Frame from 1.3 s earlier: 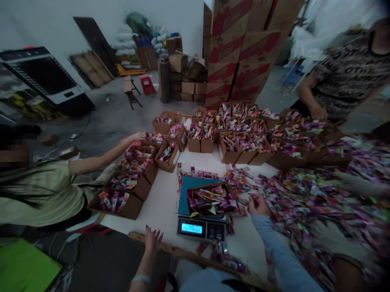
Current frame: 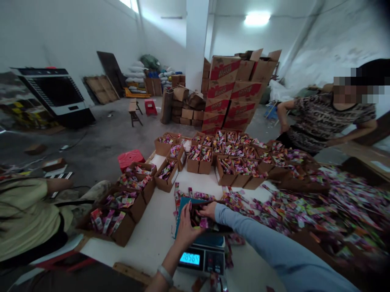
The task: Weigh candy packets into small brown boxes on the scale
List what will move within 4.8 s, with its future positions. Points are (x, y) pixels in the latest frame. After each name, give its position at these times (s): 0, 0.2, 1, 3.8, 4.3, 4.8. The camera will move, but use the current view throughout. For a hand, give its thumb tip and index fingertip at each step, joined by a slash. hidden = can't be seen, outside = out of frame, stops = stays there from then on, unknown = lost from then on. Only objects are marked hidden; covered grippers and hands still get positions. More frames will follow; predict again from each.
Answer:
small brown box of candy: (209, 217) (211, 217) (213, 218) (91, 251) (118, 206) (116, 215)
left hand: (204, 225)/(190, 201) (205, 226)/(190, 201) (205, 226)/(190, 200) (66, 264)/(85, 250) (113, 218)/(117, 217) unknown
right hand: (204, 217)/(197, 214) (212, 214)/(204, 209) (261, 195)/(266, 192) unknown

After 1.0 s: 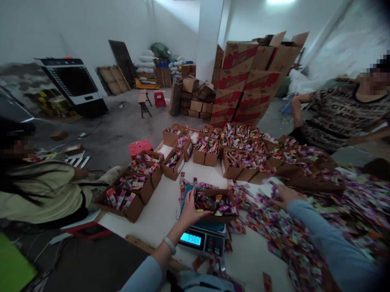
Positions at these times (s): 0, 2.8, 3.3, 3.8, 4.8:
small brown box of candy: (215, 204) (107, 222) (129, 188) (127, 196) (127, 196)
left hand: (208, 211)/(195, 187) (88, 230)/(102, 222) (125, 198)/(128, 198) unknown

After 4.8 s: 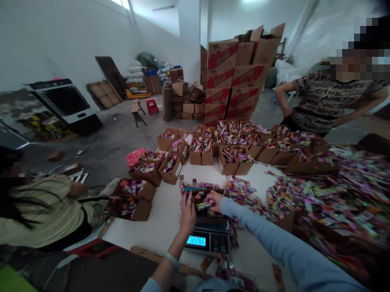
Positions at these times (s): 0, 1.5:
right hand: (212, 208)/(208, 203) (219, 185)/(218, 182)

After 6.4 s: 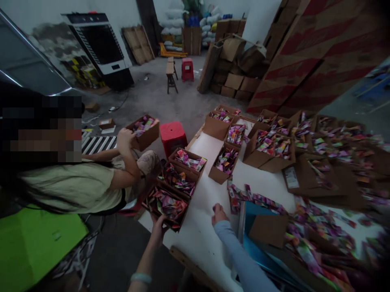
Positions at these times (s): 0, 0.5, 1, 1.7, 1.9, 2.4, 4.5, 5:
small brown box of candy: (299, 247) (299, 247) (299, 247) (300, 252) (303, 253) (317, 262) (180, 246) (175, 202)
right hand: (214, 213)/(210, 206) outside outside (337, 278)/(333, 275) (338, 278)/(335, 274) (382, 289)/(357, 263) (197, 243)/(192, 241) (206, 250)/(208, 240)

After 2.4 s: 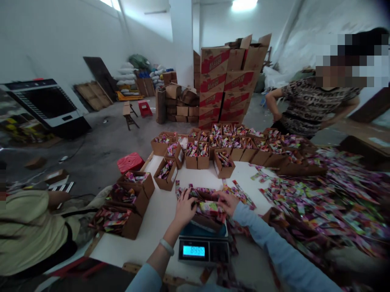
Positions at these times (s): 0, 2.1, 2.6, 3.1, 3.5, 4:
small brown box of candy: (207, 211) (120, 247) (122, 218) stops
right hand: (218, 205)/(211, 198) (136, 240)/(134, 241) (148, 244)/(153, 238) (215, 206)/(215, 199) (204, 219)/(197, 200) (197, 212)/(188, 204)

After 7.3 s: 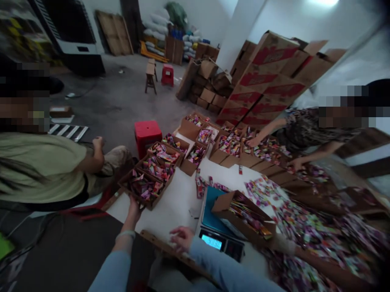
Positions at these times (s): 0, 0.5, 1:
left hand: (130, 194)/(137, 191) (169, 201)/(154, 194) (236, 199)/(231, 184)
right hand: (169, 234)/(170, 231) (271, 204)/(267, 199) (252, 214)/(246, 203)

